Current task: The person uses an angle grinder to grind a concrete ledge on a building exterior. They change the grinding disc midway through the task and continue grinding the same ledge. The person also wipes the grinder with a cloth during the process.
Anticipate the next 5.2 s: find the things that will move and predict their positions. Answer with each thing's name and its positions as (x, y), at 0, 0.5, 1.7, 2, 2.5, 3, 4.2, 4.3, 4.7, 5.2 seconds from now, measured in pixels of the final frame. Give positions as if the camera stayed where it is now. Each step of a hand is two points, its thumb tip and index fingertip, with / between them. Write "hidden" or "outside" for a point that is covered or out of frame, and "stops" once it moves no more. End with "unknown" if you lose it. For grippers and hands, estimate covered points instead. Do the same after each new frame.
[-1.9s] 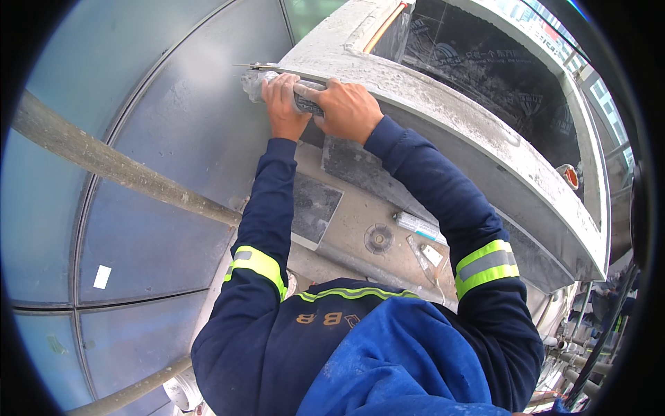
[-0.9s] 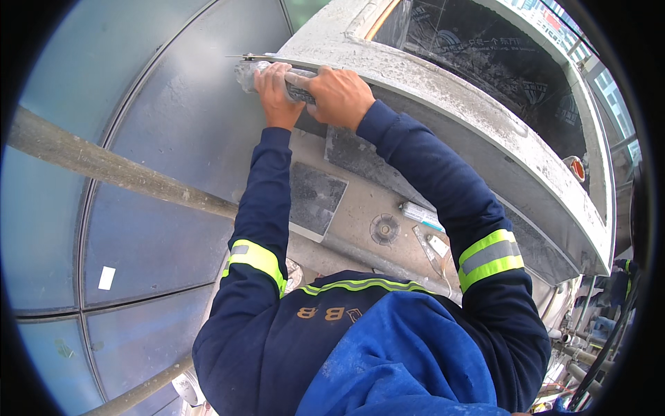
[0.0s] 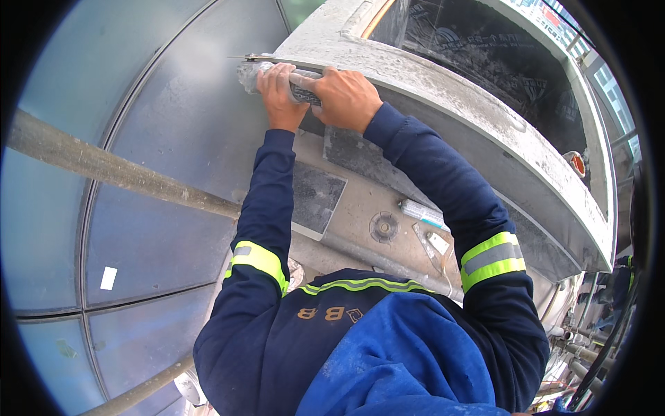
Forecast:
dusty grey angle grinder: (287, 82) (286, 82) (273, 80) (269, 77) (274, 79) (286, 81) (283, 82) (282, 81) (276, 81) (271, 78)
right hand: (322, 104)/(315, 89) (321, 105)/(302, 80) (302, 101)/(294, 86) (302, 98)/(299, 87) (304, 99)/(297, 84) (318, 107)/(299, 80) (316, 104)/(310, 88) (313, 104)/(299, 82) (309, 102)/(296, 83) (304, 98)/(302, 87)

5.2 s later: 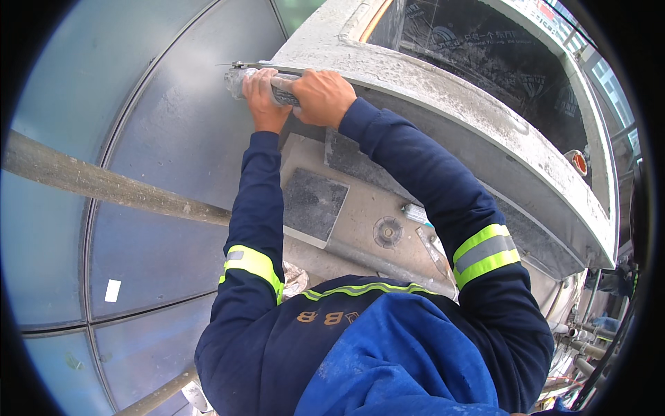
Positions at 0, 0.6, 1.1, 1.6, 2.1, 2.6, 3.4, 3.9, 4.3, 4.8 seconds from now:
dusty grey angle grinder: (269, 85) (267, 84) (284, 89) (295, 92) (288, 90) (283, 87) (272, 85) (286, 86) (292, 91) (295, 90)
left hand: (292, 91)/(274, 71) (286, 92)/(272, 70) (305, 98)/(292, 74) (312, 101)/(301, 76) (308, 102)/(298, 75) (304, 99)/(291, 73) (294, 92)/(280, 70) (307, 100)/(295, 72) (316, 102)/(305, 73) (320, 102)/(309, 75)
right hand: (304, 106)/(301, 94) (299, 104)/(297, 93) (319, 115)/(297, 85) (328, 119)/(313, 92) (324, 117)/(309, 90) (317, 109)/(301, 86) (308, 103)/(286, 79) (322, 110)/(299, 82) (331, 114)/(308, 83) (337, 117)/(313, 85)

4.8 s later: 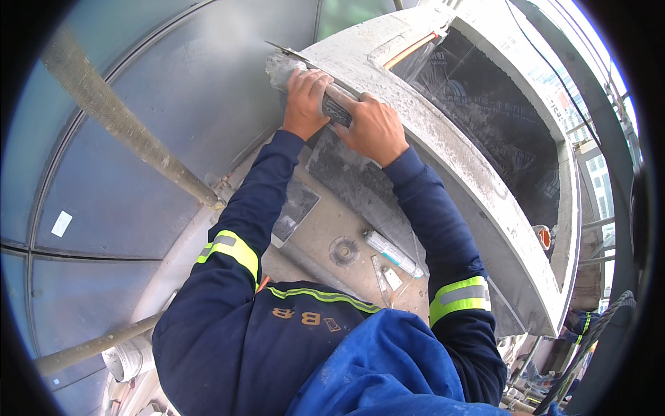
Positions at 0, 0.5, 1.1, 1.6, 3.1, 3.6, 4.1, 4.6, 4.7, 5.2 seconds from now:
dusty grey angle grinder: (313, 88) (309, 85) (302, 81) (297, 79) (308, 84) (317, 91) (309, 87) (303, 83) (302, 82) (297, 78)
left hand: (328, 108)/(332, 79) (325, 105)/(327, 77) (317, 99)/(319, 72) (312, 95)/(313, 68) (320, 101)/(322, 75) (327, 105)/(329, 79) (320, 103)/(322, 77) (315, 99)/(317, 72) (315, 97)/(316, 72) (310, 91)/(309, 68)
right hand: (343, 127)/(333, 90) (338, 123)/(329, 88) (330, 116)/(320, 83) (324, 110)/(315, 80) (334, 119)/(326, 85) (340, 125)/(332, 90) (335, 122)/(325, 87) (329, 117)/(323, 87) (328, 116)/(322, 86) (323, 110)/(314, 82)

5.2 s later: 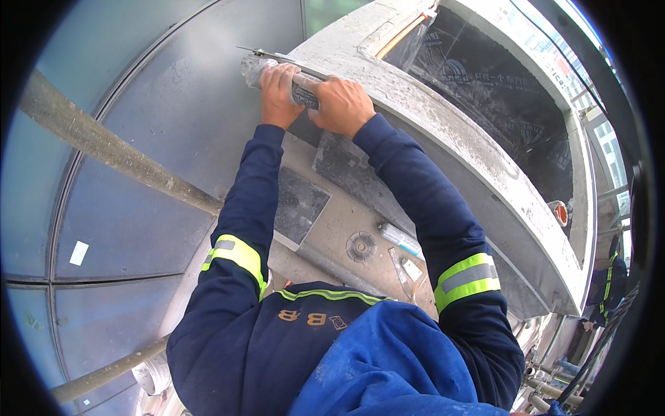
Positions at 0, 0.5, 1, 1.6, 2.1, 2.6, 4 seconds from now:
dusty grey angle grinder: (287, 81) (296, 85) (308, 92) (307, 91) (299, 87) (294, 85) (311, 94)
left hand: (303, 92)/(297, 69) (311, 100)/(307, 72) (324, 108)/(322, 79) (322, 107)/(320, 79) (316, 101)/(314, 75) (312, 99)/(308, 71) (327, 110)/(325, 79)
right hand: (318, 110)/(304, 83) (326, 116)/(314, 86) (340, 126)/(323, 89) (339, 124)/(322, 87) (333, 119)/(318, 85) (329, 113)/(314, 86) (344, 127)/(329, 94)

